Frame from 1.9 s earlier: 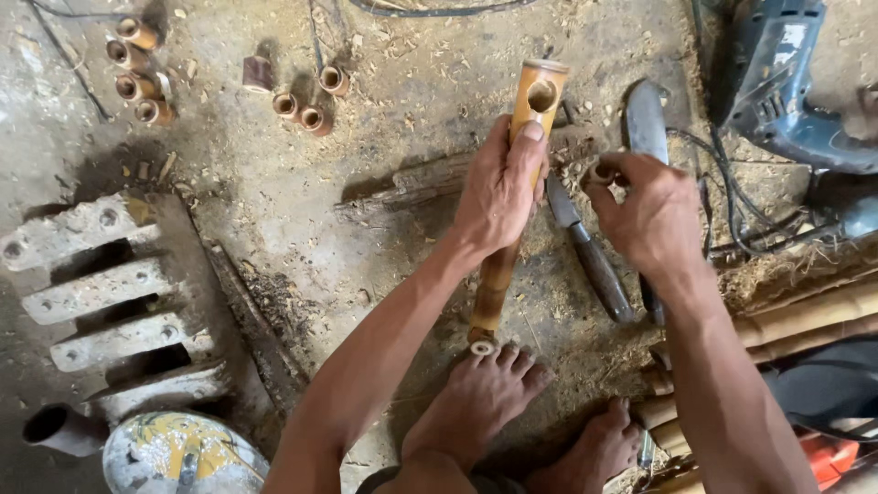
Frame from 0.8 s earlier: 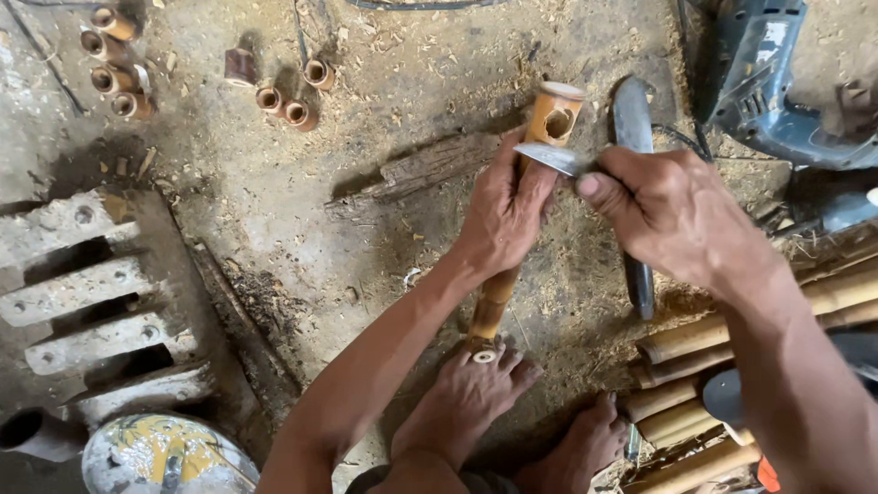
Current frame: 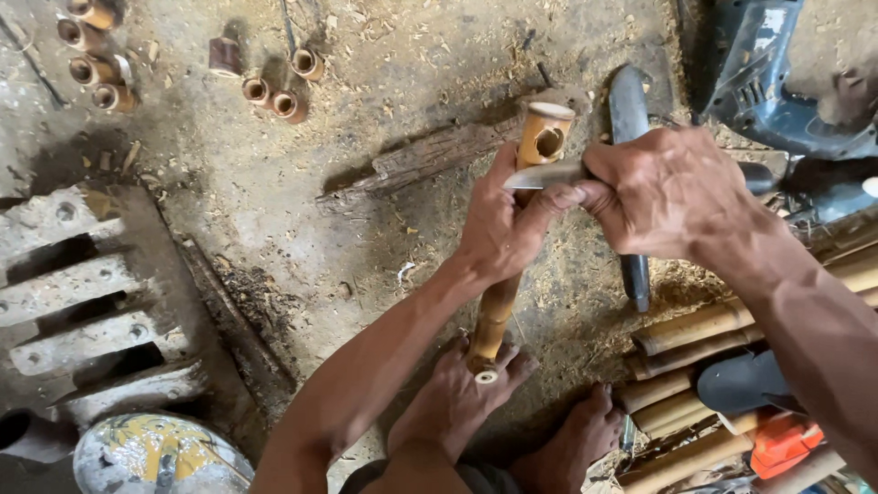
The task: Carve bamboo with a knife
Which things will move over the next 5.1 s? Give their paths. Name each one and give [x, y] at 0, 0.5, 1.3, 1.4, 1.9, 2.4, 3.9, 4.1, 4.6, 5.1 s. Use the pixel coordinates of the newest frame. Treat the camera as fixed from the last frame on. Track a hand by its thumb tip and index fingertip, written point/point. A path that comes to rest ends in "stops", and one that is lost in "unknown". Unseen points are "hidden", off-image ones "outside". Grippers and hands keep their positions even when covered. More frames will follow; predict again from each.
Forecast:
long bamboo tube with a side hole: [514, 240] [520, 229] [513, 226] [519, 225] [514, 223] [523, 224] [513, 223] [513, 224] [508, 218] [516, 223]
pointed carving knife with dark handle: [638, 176] [654, 203] [633, 200] [637, 199] [630, 206] [637, 205] [621, 199] [619, 198] [623, 197] [619, 205]
left hand: [569, 195]/[560, 157] [589, 202]/[562, 157] [573, 206]/[556, 137] [578, 201]/[563, 140] [566, 186]/[543, 163] [579, 210]/[569, 155] [571, 216]/[556, 171] [570, 216]/[554, 172] [571, 214]/[557, 160] [575, 223]/[573, 166]
right hand: [599, 177]/[621, 198] [606, 192]/[625, 214] [590, 196]/[615, 216] [606, 187]/[616, 211] [588, 195]/[619, 219] [606, 195]/[623, 221] [571, 206]/[602, 226] [570, 208]/[600, 220] [571, 202]/[595, 215] [568, 211]/[600, 225]

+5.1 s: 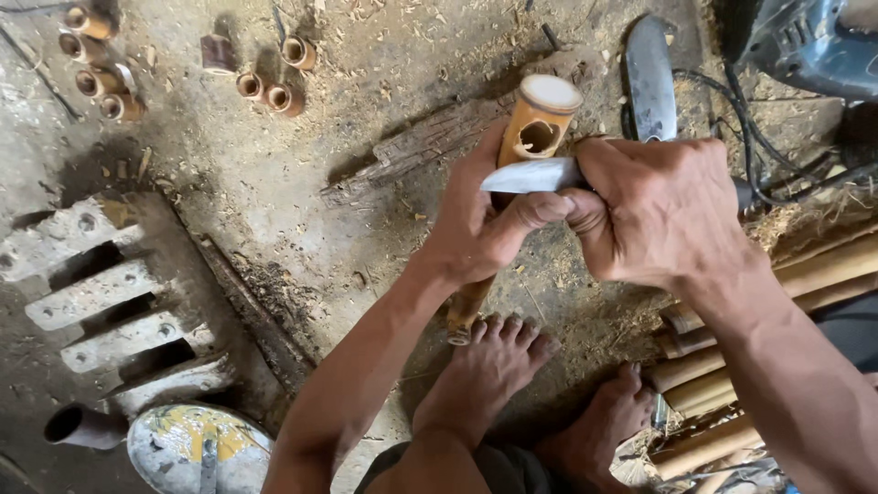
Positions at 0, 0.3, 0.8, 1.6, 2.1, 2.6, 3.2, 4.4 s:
long bamboo tube with a side hole: [503, 210] [505, 210] [509, 207] [513, 207] [505, 202] [531, 186] [538, 176] [555, 164]
pointed carving knife with dark handle: [617, 182] [626, 184] [649, 182] [662, 181] [653, 189] [669, 183] [662, 181] [673, 183]
left hand: [563, 208]/[566, 141] [563, 194]/[551, 143] [563, 190]/[559, 132] [571, 181]/[551, 141] [561, 164]/[548, 107] [618, 157]/[584, 129] [605, 148]/[583, 151] [612, 139]/[586, 160]
right hand: [563, 192]/[603, 204] [589, 181]/[607, 201] [608, 174]/[628, 200] [626, 165]/[651, 200] [624, 197]/[629, 182] [629, 150]/[653, 171] [624, 166]/[635, 162] [629, 158]/[634, 144]

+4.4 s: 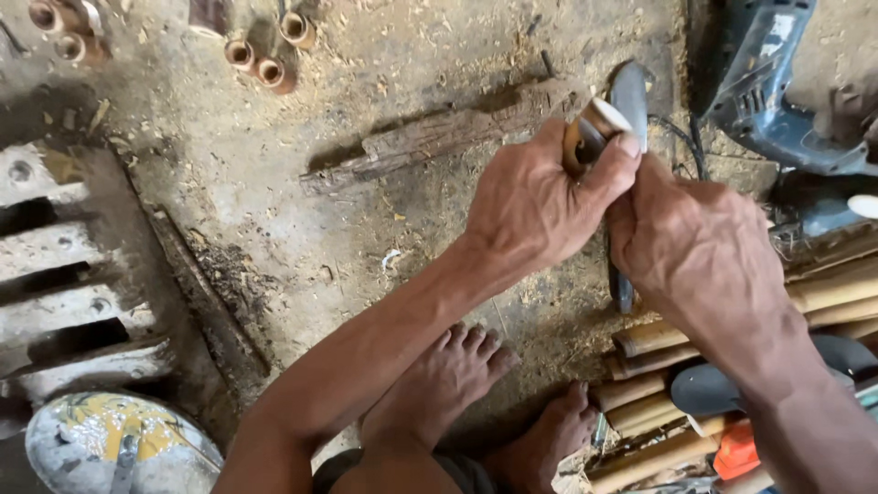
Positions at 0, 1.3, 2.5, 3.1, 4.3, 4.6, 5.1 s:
long bamboo tube with a side hole: [562, 178] [448, 253] [456, 288] stops
pointed carving knife with dark handle: [661, 213] [603, 231] [572, 234] [621, 208] [597, 222] [618, 202] [632, 178]
left hand: [625, 162]/[587, 180] [524, 154]/[509, 140] [527, 211]/[510, 233] [539, 214]/[509, 230] [535, 210]/[504, 226] [538, 209]/[505, 224] [526, 212]/[510, 230]
right hand: [625, 184]/[629, 172] [566, 201]/[586, 209] [528, 197]/[533, 223] [554, 188]/[559, 189] [529, 182]/[545, 199] [555, 185]/[552, 198] [570, 180]/[565, 191]

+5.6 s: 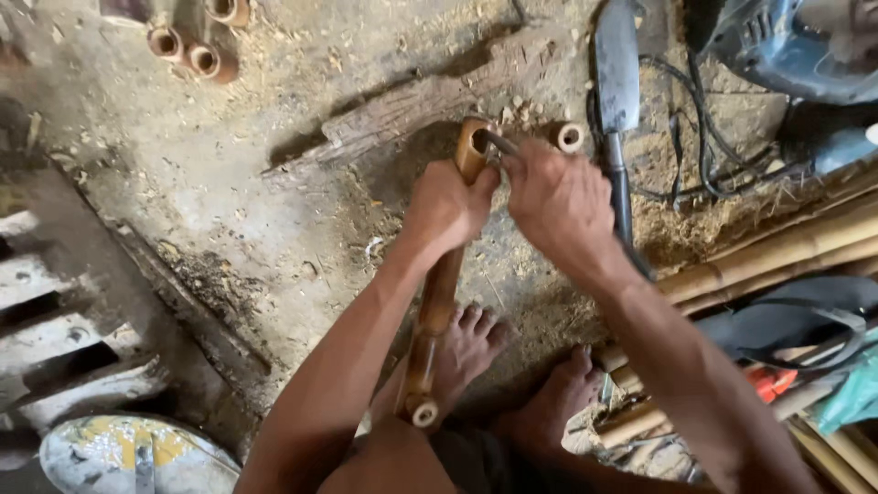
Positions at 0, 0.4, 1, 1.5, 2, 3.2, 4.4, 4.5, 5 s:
long bamboo tube with a side hole: [443, 274] [447, 268] [446, 276] [452, 257] [471, 187] [503, 203] [513, 212] [513, 208] [471, 202]
pointed carving knife with dark handle: [569, 203] [621, 141] [594, 205] [556, 215] [605, 234] [641, 266] [677, 267] [640, 280] [598, 269]
left hand: [494, 173]/[488, 206] [492, 177]/[493, 203] [510, 181]/[491, 197] [505, 162]/[487, 176] [484, 121]/[476, 61] [530, 142]/[504, 126] [563, 158]/[516, 130] [555, 151]/[524, 130] [503, 176]/[477, 113]
right hand: [516, 150]/[514, 144] [523, 135]/[535, 128] [530, 178]/[539, 203] [522, 193]/[521, 165] [541, 188]/[563, 51] [565, 170]/[524, 122] [586, 195]/[567, 166] [553, 221]/[493, 217] [542, 248]/[543, 96]

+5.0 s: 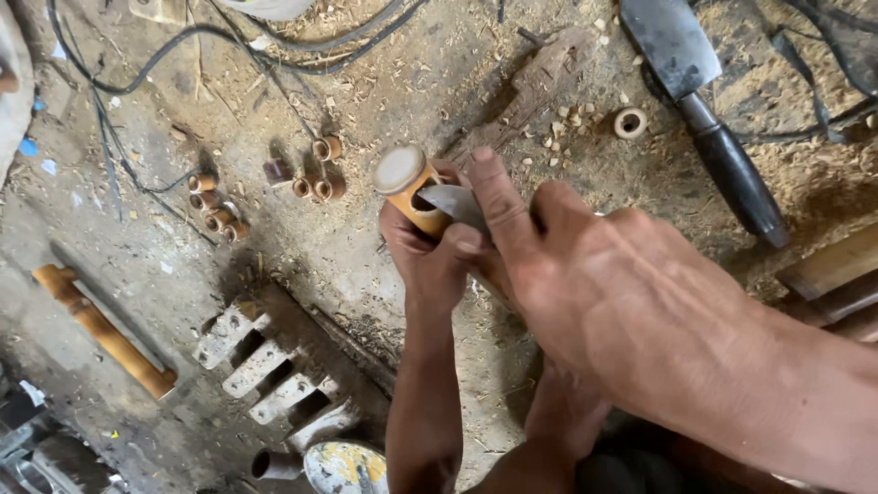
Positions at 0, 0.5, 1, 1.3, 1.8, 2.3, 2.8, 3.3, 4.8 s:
long bamboo tube with a side hole: [466, 251] [483, 251] [471, 260] [459, 264] [479, 259] [482, 255] [467, 260] [482, 257] [483, 246]
pointed carving knife with dark handle: [590, 281] [628, 280] [617, 312] [582, 297] [619, 278] [620, 274] [614, 311] [625, 268] [617, 201]
left hand: [477, 226]/[456, 179] [498, 197]/[495, 191] [476, 220]/[469, 192] [470, 258]/[447, 195] [509, 239]/[487, 208] [502, 208]/[494, 208] [503, 264]/[475, 207] [528, 226]/[509, 207] [521, 183]/[518, 190]
right hand: [532, 275]/[483, 155] [518, 243]/[494, 172] [480, 245]/[466, 256] [492, 307]/[478, 164] [569, 264]/[504, 166] [520, 249]/[504, 170] [538, 286]/[494, 241] [548, 254]/[526, 160] [589, 162]/[598, 209]

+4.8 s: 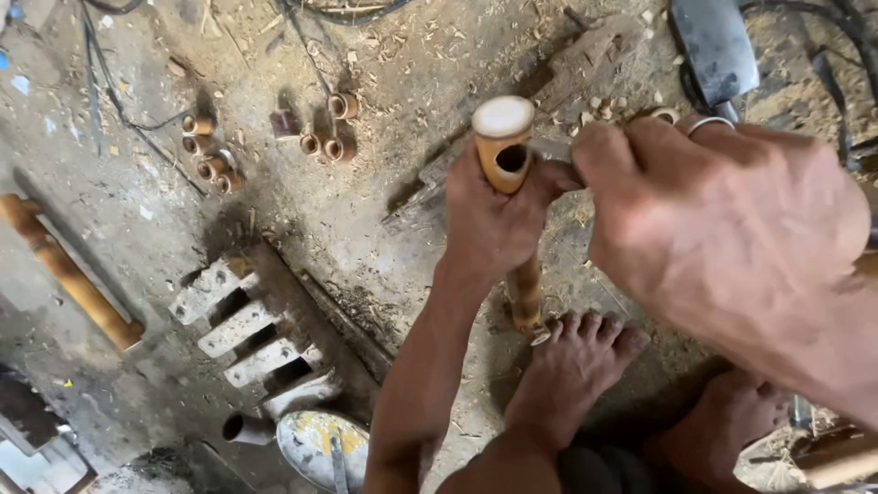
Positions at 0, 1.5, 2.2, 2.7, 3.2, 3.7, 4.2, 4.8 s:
long bamboo tube with a side hole: [517, 226] [533, 224] [524, 217] [557, 235] [557, 240] [558, 253] [562, 253] [577, 255]
pointed carving knife with dark handle: [672, 192] [647, 285] [755, 199] [786, 241] [801, 247] [799, 269] [767, 265] [786, 281]
left hand: [568, 164]/[561, 172] [576, 193]/[545, 119] [591, 199]/[562, 175] [597, 214]/[564, 209] [604, 220]/[581, 213] [602, 240]/[581, 210] [602, 236]/[579, 217] [608, 248]/[586, 222]
right hand: [649, 148]/[650, 199] [585, 208]/[567, 249] [627, 182]/[619, 183] [647, 201]/[690, 229] [665, 215]/[709, 236] [669, 230]/[702, 242] [638, 258]/[637, 294] [670, 260]/[659, 294]

